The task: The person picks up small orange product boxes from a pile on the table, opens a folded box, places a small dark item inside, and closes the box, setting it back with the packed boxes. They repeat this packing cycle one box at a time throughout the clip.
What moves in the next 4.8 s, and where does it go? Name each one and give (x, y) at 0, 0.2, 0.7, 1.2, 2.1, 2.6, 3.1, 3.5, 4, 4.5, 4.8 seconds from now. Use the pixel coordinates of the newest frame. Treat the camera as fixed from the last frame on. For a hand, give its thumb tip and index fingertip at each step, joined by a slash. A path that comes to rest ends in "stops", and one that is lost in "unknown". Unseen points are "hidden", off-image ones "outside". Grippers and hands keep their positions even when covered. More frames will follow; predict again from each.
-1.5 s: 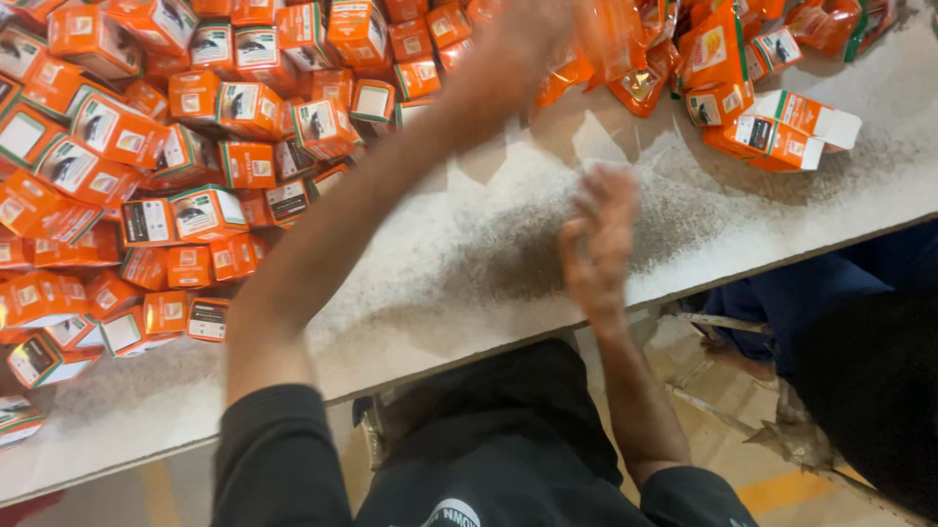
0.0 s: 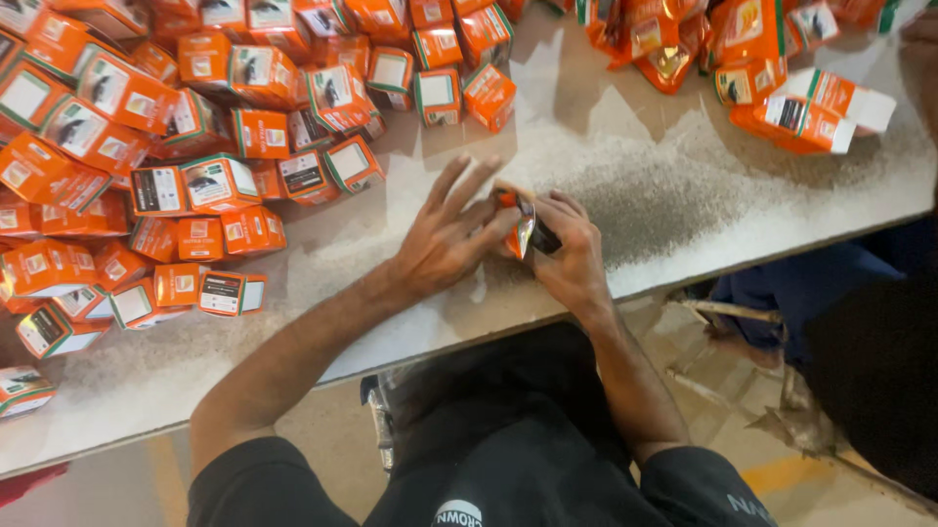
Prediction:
small orange product box: (528, 227) (524, 222) (515, 212) (511, 217) (521, 226) (432, 137) (316, 57) stops
small orange product box: hidden hidden hidden hidden hidden hidden hidden (602, 172) (579, 193) (515, 233) (503, 225)
orange plastic part packet: hidden hidden hidden hidden hidden hidden hidden hidden (649, 29) (486, 232) (487, 222)
left hand: (497, 239)/(515, 215) (513, 236)/(513, 214) (507, 208)/(507, 196) (483, 208)/(501, 207) (486, 248)/(500, 233) (436, 173)/(445, 148) outside (647, 115)/(610, 127) (578, 91)/(618, 46) (479, 266)/(474, 249) (487, 246)/(492, 212)
right hand: (513, 242)/(514, 192) (513, 241)/(520, 196) (501, 247)/(532, 197) (503, 245)/(514, 204) (506, 246)/(543, 216) (501, 253)/(547, 186) (513, 236)/(565, 162) (570, 205)/(624, 143) (546, 232)/(580, 168) (495, 244)/(507, 198) (488, 246)/(506, 201)

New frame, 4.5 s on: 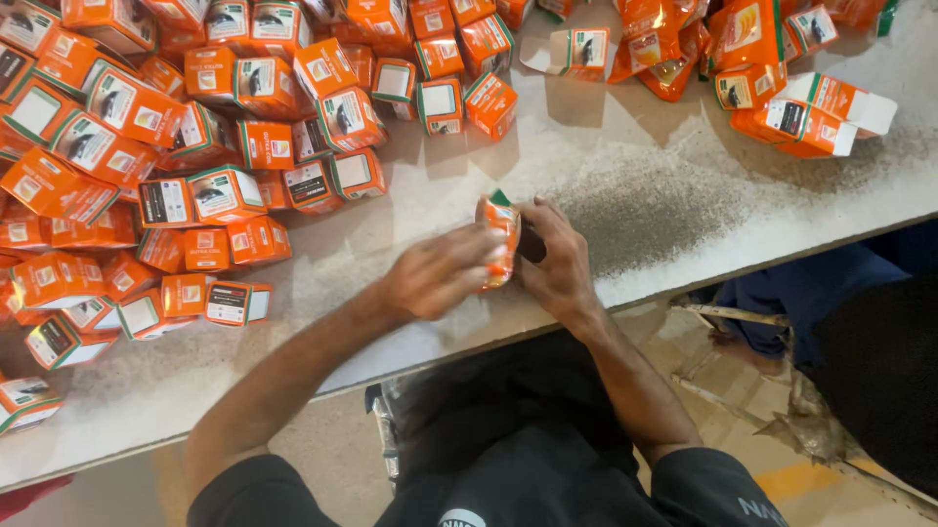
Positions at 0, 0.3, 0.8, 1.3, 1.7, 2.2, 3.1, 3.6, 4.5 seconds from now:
small orange product box: (525, 240) (513, 232) (507, 226) (499, 225) (504, 235) (511, 236) hidden hidden hidden
small orange product box: (577, 53) (577, 53) (577, 53) (577, 53) (577, 53) (577, 53) (566, 157) (580, 212) (522, 237)
orange plastic part packet: hidden hidden hidden hidden hidden hidden hidden (589, 55) (517, 236)
left hand: (489, 274)/(485, 256) (497, 253)/(501, 219) (496, 213)/(498, 205) (488, 214)/(495, 206) (495, 261)/(504, 223) (482, 261)/(489, 249) (593, 24)/outside (594, 76)/(603, 39) (507, 233)/(499, 206)
right hand: (505, 251)/(516, 205) (497, 253)/(516, 208) (493, 256)/(518, 208) (507, 251)/(503, 210) (506, 250)/(526, 217) (510, 253)/(531, 217) (544, 189)/(593, 131) (554, 239)/(585, 187) (507, 258)/(521, 207)

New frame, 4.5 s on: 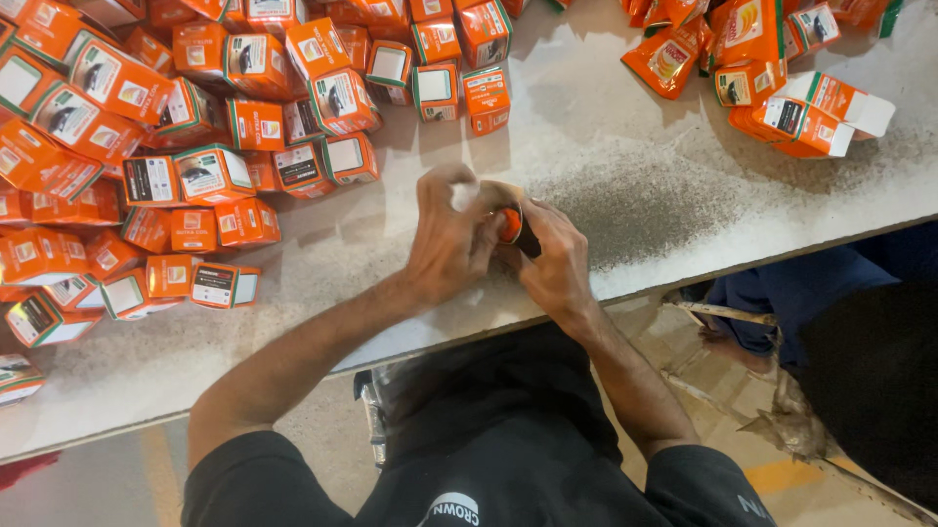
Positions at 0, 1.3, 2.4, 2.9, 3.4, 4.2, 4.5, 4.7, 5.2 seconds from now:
small orange product box: (511, 225) (514, 216) (164, 42) stops
small orange product box: hidden hidden hidden hidden hidden (594, 197) (563, 201) (533, 209) (519, 206)
orange plastic part packet: hidden hidden hidden hidden hidden (674, 2) (512, 133) (513, 216) (501, 204)
left hand: (497, 221)/(489, 192) (491, 244)/(501, 214) unknown
right hand: (496, 247)/(512, 195) (507, 233)/(534, 203) (477, 237)/(502, 178) (482, 217)/(500, 157) (489, 223)/(520, 157) (570, 223)/(609, 188) (546, 229)/(580, 191) (517, 229)/(534, 189) (499, 234)/(522, 192)

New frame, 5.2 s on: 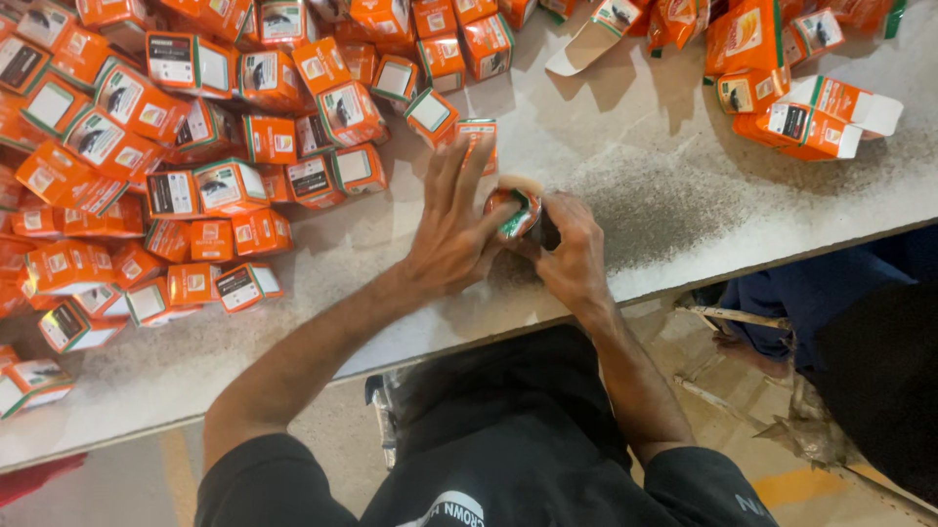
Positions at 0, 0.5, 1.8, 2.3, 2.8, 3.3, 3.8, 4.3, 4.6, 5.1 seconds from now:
small orange product box: (528, 214) (521, 217) (514, 215) (530, 222) (531, 222) (479, 160) hidden hidden hidden hidden
small orange product box: (602, 29) (602, 29) (602, 29) (602, 29) (602, 29) (602, 29) (593, 60) (602, 155) (564, 188) (526, 224)
orange plastic part packet: hidden hidden hidden hidden hidden hidden hidden outside (501, 85) (506, 224)
left hand: (504, 229)/(513, 200) (505, 221)/(477, 159) (504, 207)/(518, 182) (507, 236)/(518, 219) (492, 243)/(513, 227) (468, 186)/(482, 160) outside (583, 4)/outside (490, 103)/(495, 58) (485, 252)/(500, 237)
right hand: (508, 242)/(530, 201) (504, 247)/(528, 206) (520, 241)/(517, 201) (521, 238)/(555, 213) (520, 240)/(549, 212) (548, 191)/(550, 122) (590, 94)/(622, 39) (594, 180)/(634, 100) (544, 215)/(554, 164) (509, 240)/(516, 203)

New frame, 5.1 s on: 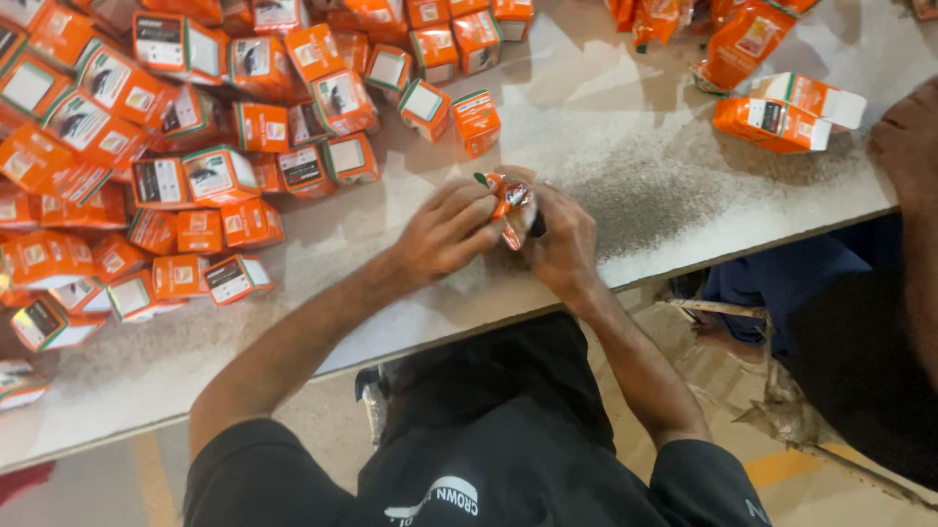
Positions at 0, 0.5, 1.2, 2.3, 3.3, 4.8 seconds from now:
small orange product box: (525, 209) (517, 197) (513, 194) (520, 202) (532, 198) (396, 124)
orange plastic part packet: (509, 205) (508, 189) (503, 187) hidden hidden hidden
left hand: (487, 235)/(504, 217) (509, 209)/(510, 191) (512, 186)/(503, 178) (501, 216)/(524, 189) (505, 220)/(511, 198) (626, 91)/(625, 63)
right hand: (510, 223)/(517, 185) (508, 225)/(523, 177) (504, 217)/(527, 175) (518, 216)/(546, 182) (512, 212)/(551, 182) (615, 119)/(653, 69)

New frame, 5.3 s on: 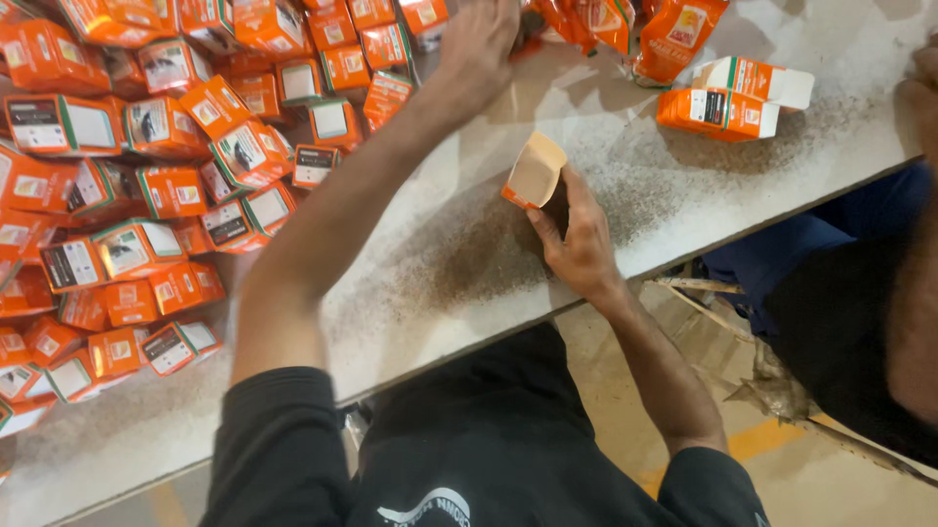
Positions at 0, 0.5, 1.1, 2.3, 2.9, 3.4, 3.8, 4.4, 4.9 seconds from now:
small orange product box: (535, 173) (481, 219) (468, 216) (463, 228) (464, 224) (472, 224) hidden hidden hidden
orange plastic part packet: hidden (468, 251) (474, 220) hidden hidden hidden hidden hidden hidden
small orange product box: hidden hidden hidden hidden hidden hidden hidden (487, 20) (472, 219)
orange plastic part packet: hidden (527, 64) (527, 64) (527, 64) (527, 64) (527, 64) (527, 64) (527, 64) (557, 32)
left hand: (524, 38)/outside (439, 266)/(457, 214) (462, 220)/(464, 206) (453, 244)/(468, 214) (454, 245)/(455, 230) (448, 246)/(453, 242) (365, 153)/(369, 128) (489, 64)/(525, 28) (564, 69)/(557, 6)
right hand: (530, 207)/(560, 157) (494, 243)/(487, 198) (471, 246)/(476, 196) (473, 248)/(469, 211) (471, 242)/(497, 220) (474, 240)/(500, 217) (458, 249)/(493, 185) (531, 209)/(544, 157) (469, 241)/(479, 196)

